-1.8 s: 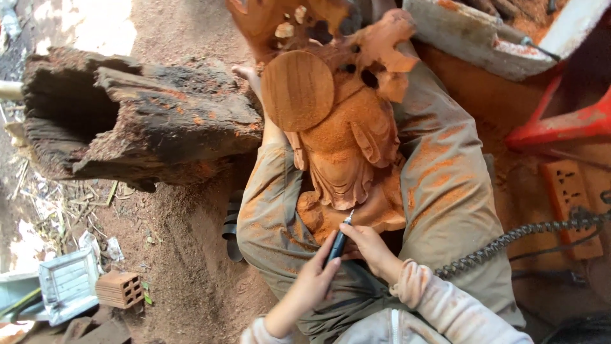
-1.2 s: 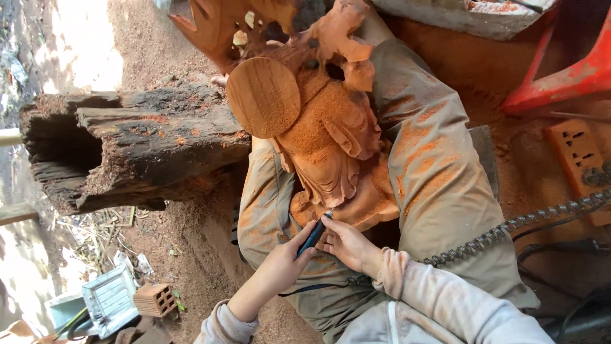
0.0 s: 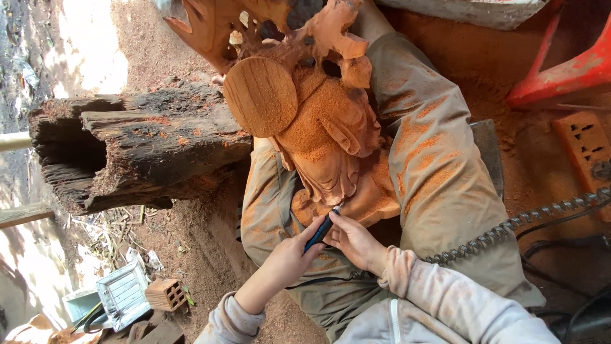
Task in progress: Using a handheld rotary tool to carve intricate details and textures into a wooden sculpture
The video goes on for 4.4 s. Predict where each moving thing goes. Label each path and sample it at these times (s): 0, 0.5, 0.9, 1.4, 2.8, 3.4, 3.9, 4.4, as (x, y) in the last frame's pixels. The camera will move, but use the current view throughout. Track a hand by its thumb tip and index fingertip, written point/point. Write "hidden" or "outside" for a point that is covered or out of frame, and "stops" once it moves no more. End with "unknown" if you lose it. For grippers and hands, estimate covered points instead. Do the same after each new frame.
black handheld rotary carving tool: (320, 233) (320, 230) (355, 247) (372, 230) (370, 228) (374, 226) (368, 232) (369, 227)
left hand: (320, 250)/(321, 219) (317, 247)/(324, 212) (359, 269)/(353, 243) (381, 239)/(379, 227) (377, 232)/(374, 225) (381, 234)/(378, 225) (378, 239)/(373, 228) (371, 230)/(371, 224)
right hand: (335, 215)/(323, 220) (336, 210)/(319, 214) (354, 227)/(361, 238) (353, 205)/(371, 211) (351, 200)/(362, 208) (355, 201)/(368, 204) (345, 206)/(357, 209) (350, 196)/(365, 208)

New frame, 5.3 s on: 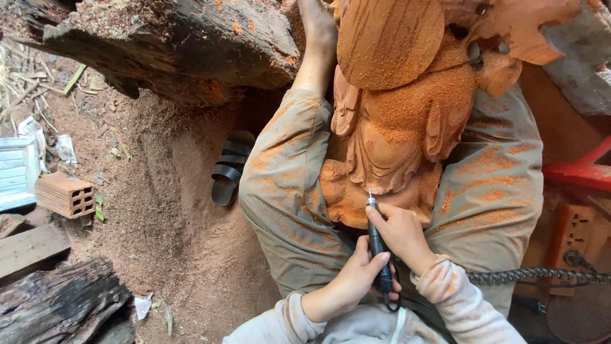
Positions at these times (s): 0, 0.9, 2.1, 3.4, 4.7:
black handheld rotary carving tool: (379, 248) (414, 260) (413, 243) (427, 251) (382, 254)
left hand: (385, 254)/(381, 246) (423, 262)/(426, 248) (421, 253)/(427, 242) (438, 259)/(447, 248) (381, 264)/(379, 262)
right hand: (371, 211)/(380, 224) (381, 224)/(394, 224) (387, 204)/(410, 220) (393, 211)/(413, 222) (386, 215)/(394, 235)

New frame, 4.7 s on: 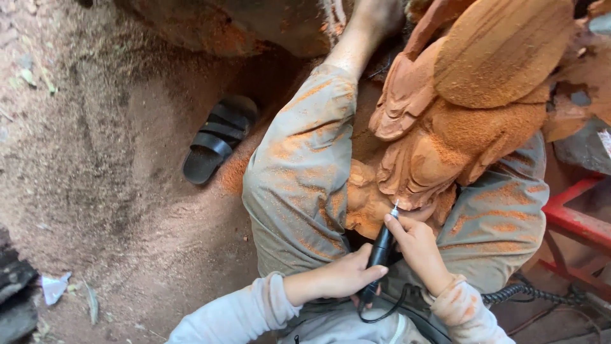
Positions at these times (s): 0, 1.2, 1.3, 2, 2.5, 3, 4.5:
black handheld rotary carving tool: (379, 258) (389, 239) (388, 240) (363, 208) (354, 212) (407, 241) (457, 231)
left hand: (382, 270)/(374, 266) (395, 252)/(389, 246) (395, 252)/(387, 249) (367, 223)/(353, 216) (354, 226)/(339, 222) (412, 264)/(411, 251) (470, 237)/(470, 227)
right hand: (389, 219)/(390, 239) (394, 198)/(396, 220) (394, 199)/(396, 221) (380, 184)/(372, 201) (374, 192)/(360, 205) (402, 214)/(405, 205) (423, 187)/(437, 199)

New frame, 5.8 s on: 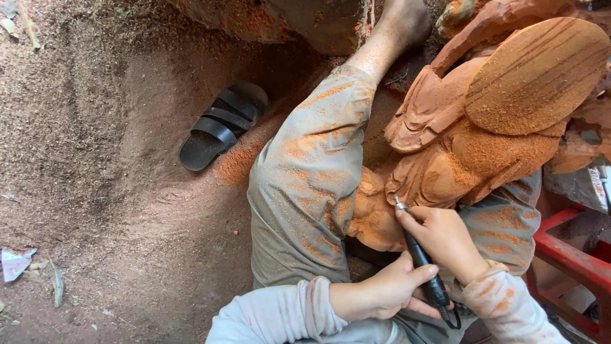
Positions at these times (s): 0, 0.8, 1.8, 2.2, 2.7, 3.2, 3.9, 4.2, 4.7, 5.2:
black handheld rotary carving tool: (423, 261) (433, 252) (426, 247) (424, 226) (419, 234) (409, 246) (408, 245) (405, 256) (376, 239) (329, 203)
left hand: (432, 270)/(437, 257) (443, 265)/(447, 251) (433, 261)/(435, 253) (433, 241)/(435, 232) (427, 249)/(433, 244) (415, 262)/(419, 254) (412, 261)/(419, 250) (411, 272)/(415, 263) (375, 264)/(372, 248) (323, 221)/(312, 208)
right hand: (401, 215)/(410, 228) (412, 205)/(423, 224) (412, 200)/(423, 218) (422, 181)/(434, 202) (413, 189)/(427, 211) (404, 204)/(419, 223) (405, 203)/(416, 221) (399, 214)/(413, 232) (387, 216)/(381, 217) (350, 194)/(337, 200)

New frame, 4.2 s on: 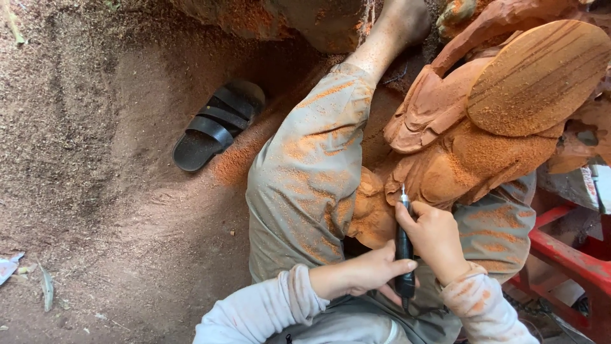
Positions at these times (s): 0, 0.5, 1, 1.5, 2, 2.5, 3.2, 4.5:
black handheld rotary carving tool: (405, 249) (376, 233) (329, 197) (325, 211) (326, 217) (378, 262) (396, 261) (393, 259)
left hand: (411, 265)/(414, 256) (375, 258)/(372, 242) (323, 215)/(312, 202) (325, 226)/(314, 213) (320, 233)/(309, 221) (381, 281)/(377, 267) (404, 274)/(400, 255) (400, 271)/(400, 256)
right hand: (399, 208)/(413, 225) (387, 209)/(381, 210) (350, 188)/(336, 194) (346, 203)/(332, 208) (347, 207)/(333, 216) (371, 230)/(372, 234) (380, 226)/(386, 233) (377, 217)/(384, 228)

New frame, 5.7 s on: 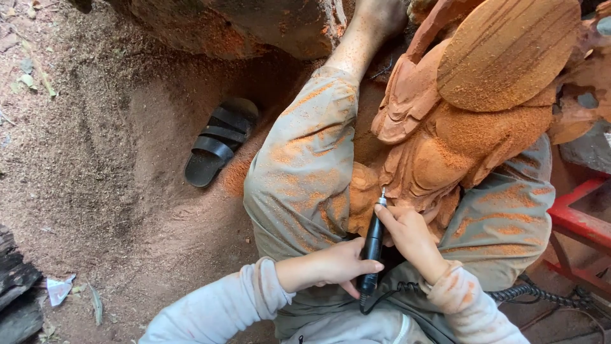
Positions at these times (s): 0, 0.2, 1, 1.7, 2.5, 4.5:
black handheld rotary carving tool: (372, 249) (368, 247) (328, 211) (333, 196) (354, 265) outside
left hand: (377, 267)/(375, 259) (372, 264)/(372, 254) (324, 221)/(315, 205) (332, 206)/(323, 193) (353, 298)/(356, 274) (396, 244)/(393, 218)
right hand: (378, 209)/(383, 233) (377, 206)/(378, 229) (358, 196)/(346, 201) (364, 188)/(355, 193) (366, 248)/(356, 242) outside

